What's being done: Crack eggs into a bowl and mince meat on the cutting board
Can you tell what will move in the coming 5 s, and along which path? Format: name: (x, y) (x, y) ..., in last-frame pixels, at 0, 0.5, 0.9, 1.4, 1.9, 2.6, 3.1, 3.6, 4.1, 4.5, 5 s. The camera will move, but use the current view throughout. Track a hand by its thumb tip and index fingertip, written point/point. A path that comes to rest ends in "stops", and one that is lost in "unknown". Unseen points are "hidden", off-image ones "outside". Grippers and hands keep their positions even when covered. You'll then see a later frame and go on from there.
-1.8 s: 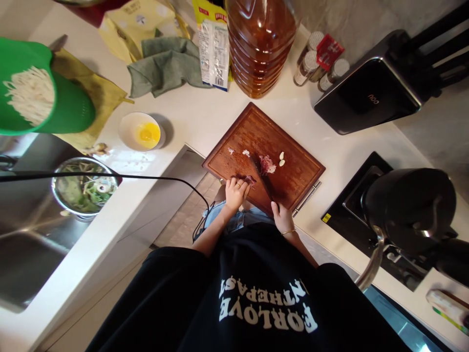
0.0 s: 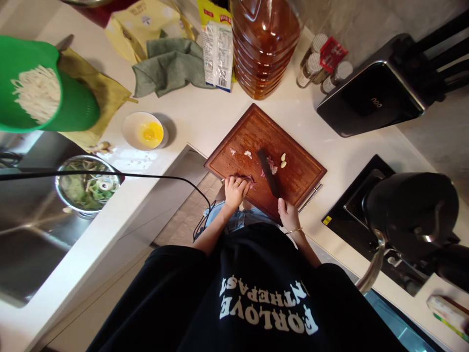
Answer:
black cleaver: (266, 174) (275, 169) (281, 167) (290, 168) (276, 173) (267, 184) (268, 183) (263, 178) (261, 178) (272, 179) (271, 186)
chunk of reddish meat: (246, 180) (246, 176) (247, 179) (249, 178) (254, 176) stops
left hand: (249, 185)/(249, 184) (249, 181)/(250, 177) (249, 182)/(250, 179) (253, 179)/(250, 178) (257, 176)/(254, 174) (258, 183)/(257, 181) stops

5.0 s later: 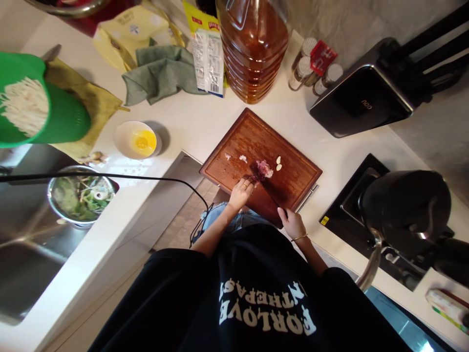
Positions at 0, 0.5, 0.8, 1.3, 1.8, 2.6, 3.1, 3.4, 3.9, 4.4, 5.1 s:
right hand: (279, 209)/(280, 214) (289, 216)/(288, 220) (279, 212)/(281, 216) (279, 211)/(280, 216) (279, 213)/(282, 218) (280, 209)/(279, 213) (278, 207)/(278, 211) (279, 209)/(277, 212) (274, 210)/(275, 213) (276, 208)/(274, 209) (273, 214)/(276, 217)

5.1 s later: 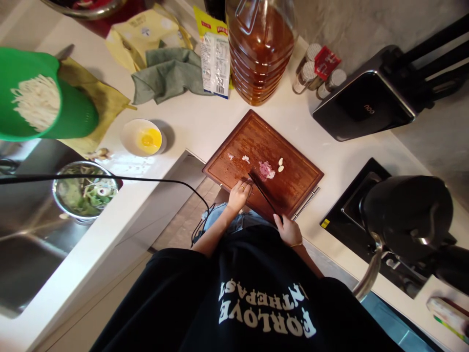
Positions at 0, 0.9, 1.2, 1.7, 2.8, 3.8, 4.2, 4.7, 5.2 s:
black cleaver: (264, 195) (261, 188) (256, 187) (260, 183) (259, 186) (260, 190) (257, 183) (266, 184) (258, 187)
right hand: (274, 214)/(277, 218) (273, 212)/(273, 215) (269, 210)/(272, 213) (273, 203)/(272, 205) (273, 207)/(276, 209) (271, 214)/(272, 215) (266, 206)/(267, 204) (277, 208)/(275, 211) (268, 213)/(266, 212)

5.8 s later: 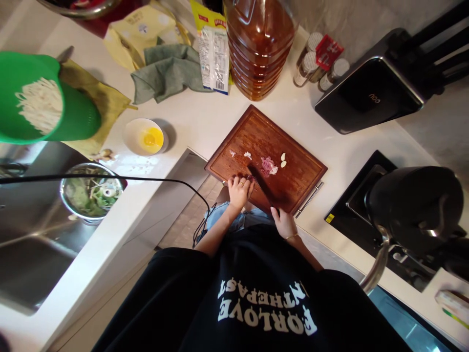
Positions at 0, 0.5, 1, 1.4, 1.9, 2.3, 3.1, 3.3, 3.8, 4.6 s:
black cleaver: (262, 185) (272, 175) (270, 177) (263, 182) (261, 179) (262, 180) (266, 182) (267, 180) (259, 183) (263, 180)
left hand: (253, 184)/(251, 186) (253, 186)/(250, 187) (251, 187)/(248, 184) (253, 187)/(255, 183) stops
right hand: (273, 209)/(273, 209) (287, 192)/(282, 205) (283, 200)/(279, 211) (275, 205)/(273, 207) (274, 202)/(273, 203) (272, 202)/(273, 202) (276, 203)/(274, 201) (277, 203)/(275, 203) (271, 206)/(274, 209) (276, 203)/(275, 204)

